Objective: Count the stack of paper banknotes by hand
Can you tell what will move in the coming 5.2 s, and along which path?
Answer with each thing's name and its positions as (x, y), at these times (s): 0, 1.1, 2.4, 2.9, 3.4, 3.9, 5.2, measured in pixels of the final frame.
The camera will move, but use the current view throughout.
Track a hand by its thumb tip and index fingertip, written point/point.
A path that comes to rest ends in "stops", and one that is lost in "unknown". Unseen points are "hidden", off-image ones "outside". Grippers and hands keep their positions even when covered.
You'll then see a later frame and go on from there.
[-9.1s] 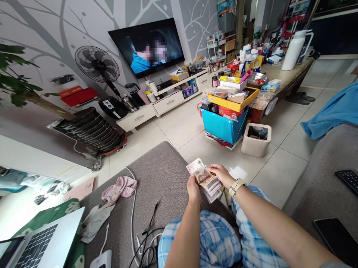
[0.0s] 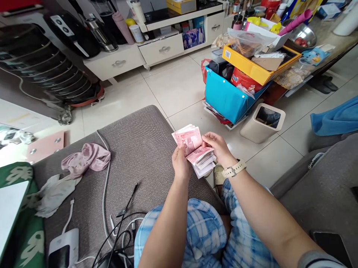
right hand: (203, 137)/(206, 143) (206, 136)/(208, 141) (204, 137)/(205, 136) (205, 137)/(205, 140) stops

